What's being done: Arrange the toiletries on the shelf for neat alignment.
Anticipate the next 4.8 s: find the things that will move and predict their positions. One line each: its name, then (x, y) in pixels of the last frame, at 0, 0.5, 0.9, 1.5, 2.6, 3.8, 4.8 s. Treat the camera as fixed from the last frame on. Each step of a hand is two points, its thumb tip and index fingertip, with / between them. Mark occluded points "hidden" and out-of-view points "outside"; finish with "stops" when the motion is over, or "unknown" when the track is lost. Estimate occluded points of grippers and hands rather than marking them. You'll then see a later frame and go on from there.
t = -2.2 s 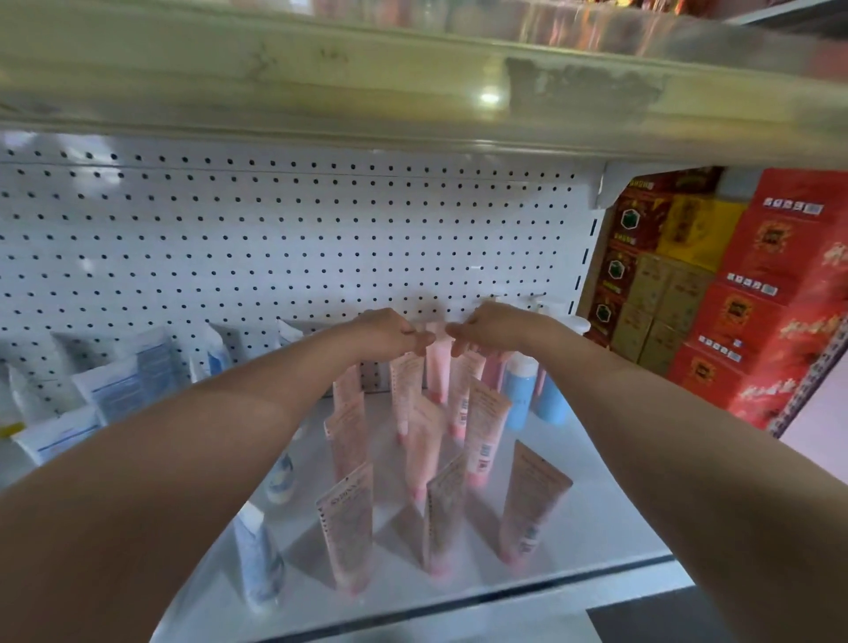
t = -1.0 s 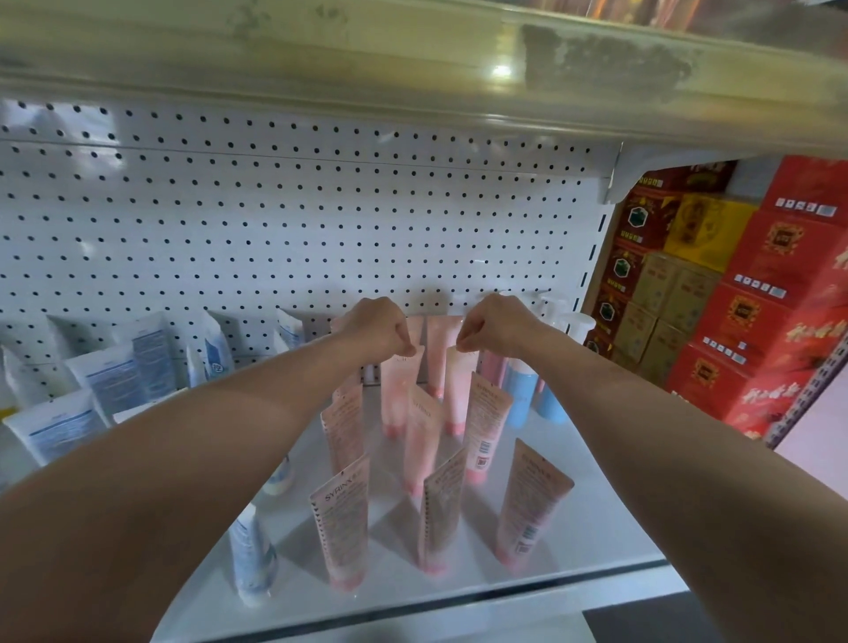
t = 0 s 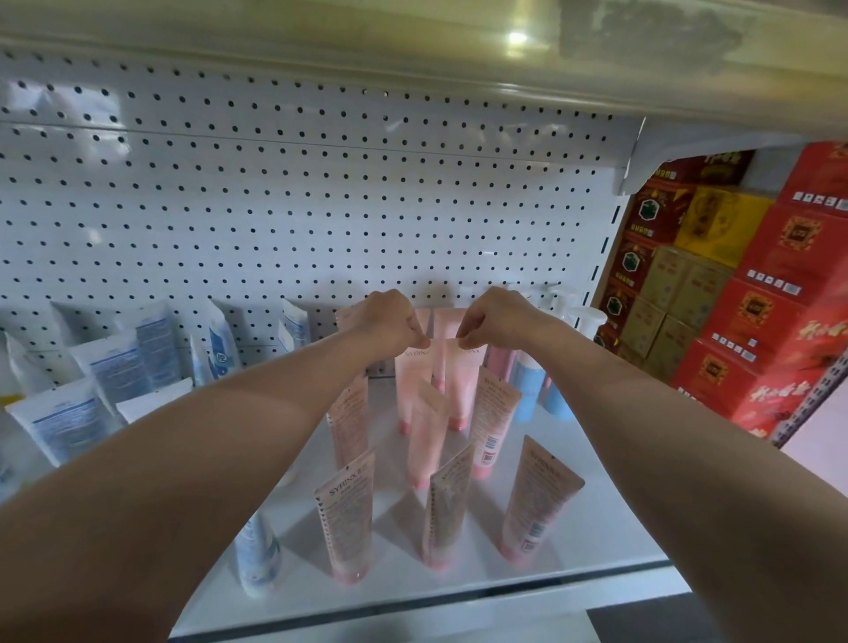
pink tube: (412, 377) (413, 377) (409, 380) (406, 404) stops
pink tube: (427, 434) (427, 434) (427, 434) (427, 434) (427, 426) (422, 428) (422, 474)
pink tube: (490, 423) (490, 423) (490, 423) (490, 423) (490, 436) (484, 425) (491, 455)
left hand: (430, 348)/(415, 345) (431, 342)/(418, 340) (430, 341)/(419, 338) (449, 349)/(400, 360) (440, 397)/(435, 387) (430, 390)/(412, 379) (481, 449)/(483, 421)
right hand: (463, 345)/(460, 338) (464, 346)/(462, 338) (467, 339)/(470, 327) (472, 354)/(485, 369) (507, 369)/(506, 386) (498, 382)/(491, 374) (518, 438)/(502, 418)

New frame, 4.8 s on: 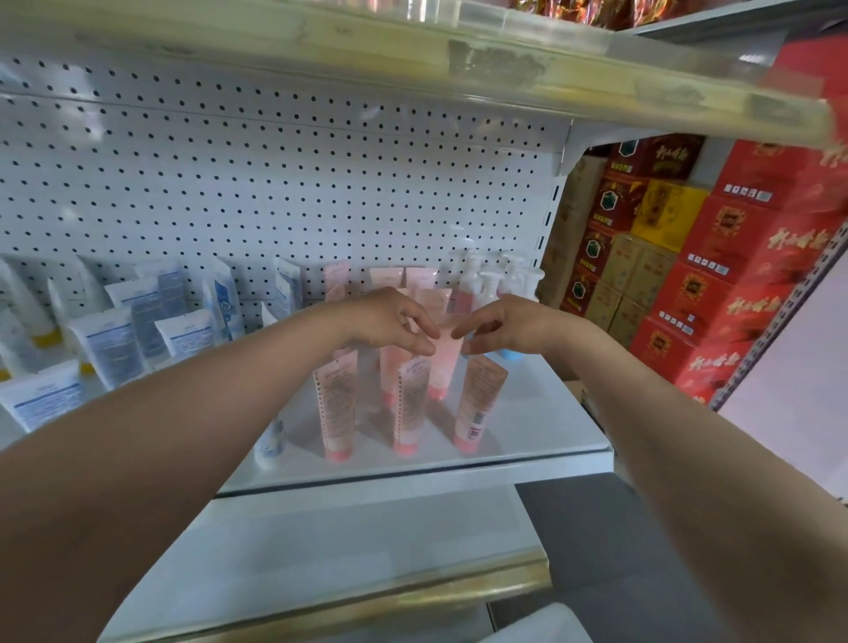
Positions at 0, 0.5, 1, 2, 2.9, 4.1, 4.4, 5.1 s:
left hand: (435, 350)/(438, 335) (435, 352)/(429, 336) (435, 349)/(429, 343) (415, 378)/(427, 342) (441, 375)/(405, 345) (417, 373)/(400, 352) stops
right hand: (464, 348)/(454, 337) (473, 348)/(463, 336) (468, 348)/(460, 339) (498, 378)/(467, 346) (477, 370)/(481, 346) (464, 358)/(467, 355) stops

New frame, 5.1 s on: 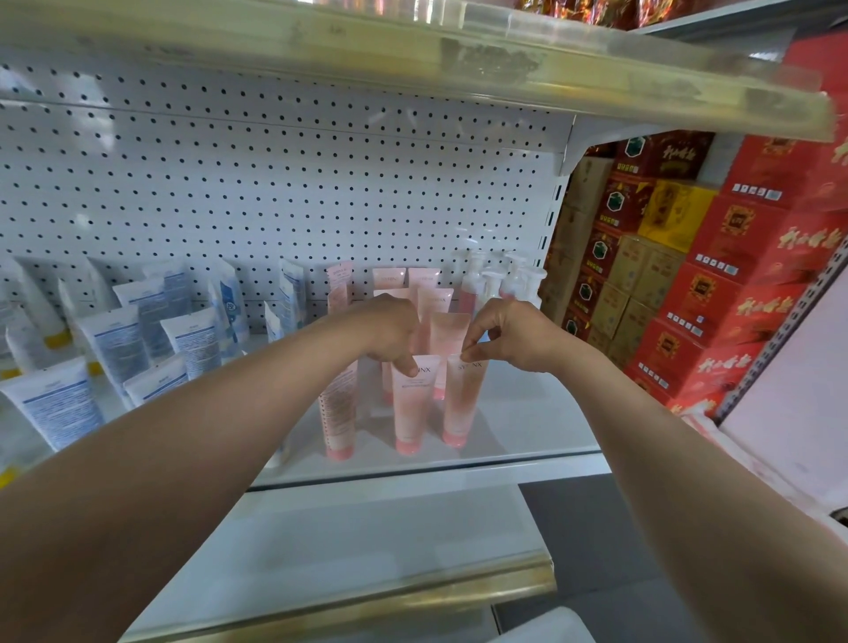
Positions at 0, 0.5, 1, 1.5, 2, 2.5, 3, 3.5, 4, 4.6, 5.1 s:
pink tube: (461, 398) (463, 399) (462, 398) (443, 414) stops
pink tube: (339, 285) (339, 285) (339, 285) (339, 285) (339, 285) (339, 285) (339, 285) (339, 285) (329, 298) stops
left hand: (418, 370)/(399, 348) (419, 372)/(400, 350) (420, 371)/(396, 353) (410, 277)/(386, 304) (286, 197)/(292, 253) (303, 216)/(304, 261) (308, 221)/(299, 279) (309, 225)/(304, 267) (308, 269)/(293, 269) (289, 264)/(291, 267) (297, 267)/(292, 268)
right hand: (463, 359)/(464, 353) (464, 360)/(465, 352) (463, 358)/(466, 353) (454, 293)/(460, 302) (347, 245)/(357, 269) (323, 229)/(326, 266) (323, 227)/(329, 274) (322, 242)/(333, 261) (326, 267)/(345, 272) (336, 270)/(332, 268) (338, 268)/(335, 266)

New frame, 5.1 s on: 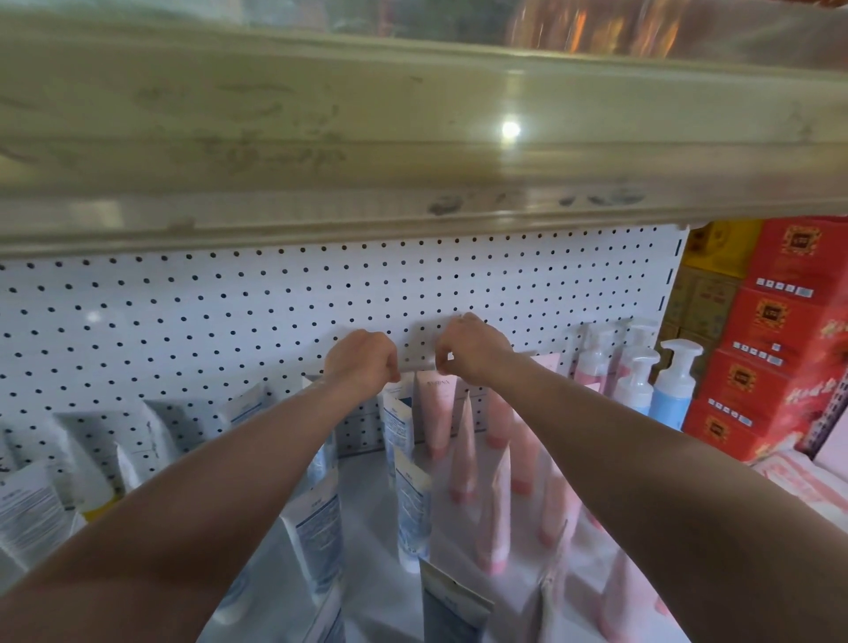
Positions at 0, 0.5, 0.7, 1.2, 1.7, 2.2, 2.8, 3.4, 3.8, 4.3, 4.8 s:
left hand: (395, 375)/(393, 378) (399, 377)/(393, 379) (396, 375)/(391, 378) (395, 374)/(392, 377) (394, 375)/(387, 378) (411, 356)/(368, 374) (422, 397)/(387, 400) (374, 410)/(372, 402) (388, 417)/(381, 410) stops
right hand: (442, 367)/(437, 366) (443, 367)/(440, 364) (445, 367)/(438, 366) (450, 366)/(441, 369) (445, 368)/(440, 370) (440, 358)/(452, 359) (451, 407)/(495, 393) (459, 406)/(484, 393) (460, 407)/(474, 396) (468, 403)/(464, 404) (471, 403)/(466, 403)

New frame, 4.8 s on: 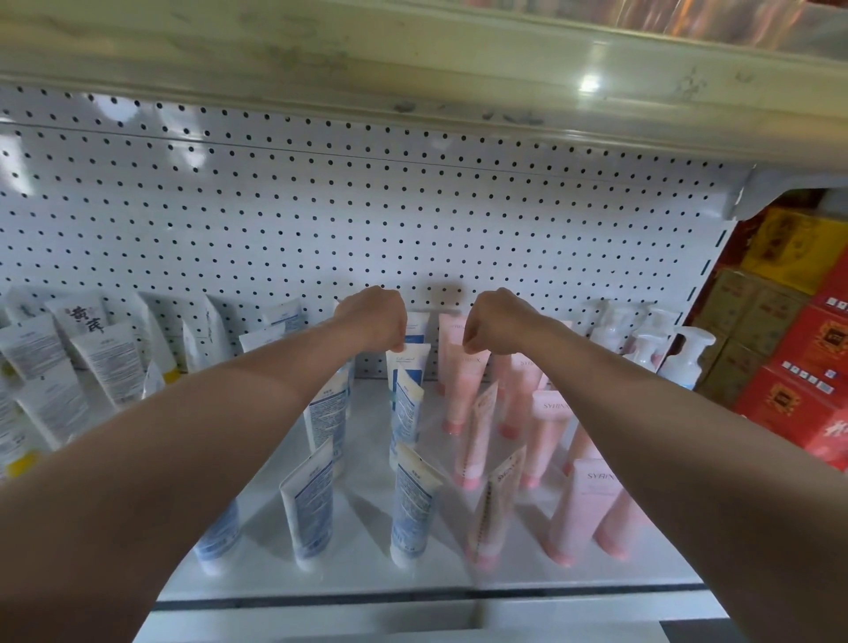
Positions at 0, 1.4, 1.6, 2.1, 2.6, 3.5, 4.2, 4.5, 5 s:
pink tube: (477, 435) (477, 435) (477, 435) (477, 435) (477, 435) (481, 433) (481, 439) (482, 443) (486, 454)
white and blue tube: (405, 410) (405, 410) (405, 410) (405, 410) (405, 410) (405, 423) (409, 431) (411, 438) (411, 453)
left hand: (399, 346)/(396, 339) (398, 347)/(399, 344) (397, 347)/(394, 349) (436, 353)/(389, 342) (443, 380)/(391, 368) (401, 389)/(395, 376) (405, 390)/(392, 378) (403, 390)/(395, 376) (425, 382)/(395, 365)
right hand: (475, 346)/(470, 346) (472, 348)/(467, 351) (467, 348)/(466, 349) (460, 354)/(503, 352) (455, 389)/(507, 388) (490, 392)/(491, 390) (487, 389)/(482, 388) (486, 390)/(482, 389) (478, 387)/(489, 386)

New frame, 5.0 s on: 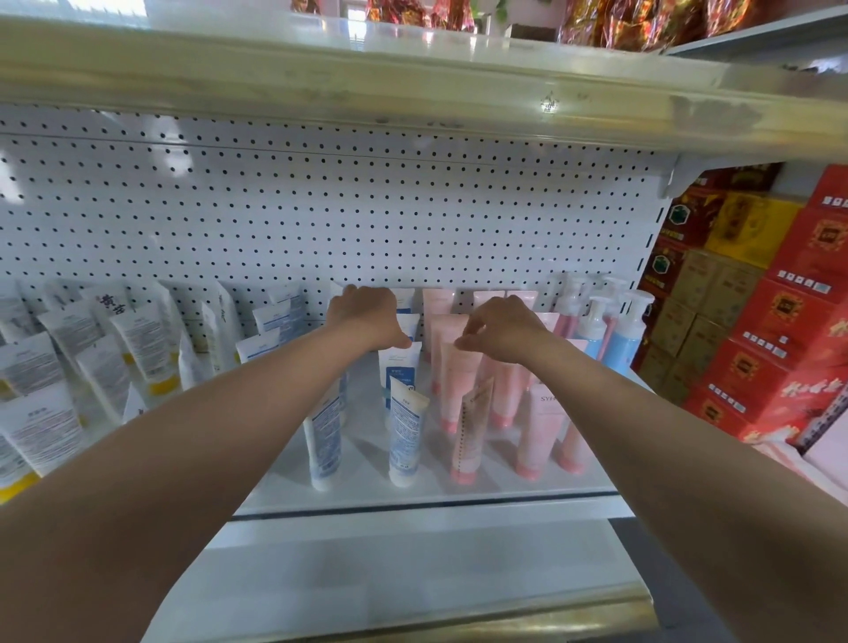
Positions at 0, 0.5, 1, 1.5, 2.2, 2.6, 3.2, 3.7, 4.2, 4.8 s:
pink tube: (472, 430) (472, 430) (472, 430) (468, 433) (472, 424) (471, 423) (473, 422) (475, 418) (482, 416) (482, 416)
left hand: (411, 337)/(385, 326) (422, 350)/(386, 338) (430, 378)/(394, 376) (421, 388)/(398, 370) (423, 389)/(406, 375) (427, 393)/(405, 377) (427, 391)/(407, 375) (432, 379)/(413, 374) (366, 281)/(347, 283) (283, 255)/(266, 262)
right hand: (454, 338)/(464, 339) (465, 344)/(501, 344) (454, 381)/(495, 376) (468, 388)/(497, 373) (472, 380)/(469, 375) (477, 381)/(472, 380) (485, 384)/(484, 383) (454, 371)/(474, 378) (423, 289)/(443, 294) (336, 271)/(349, 277)

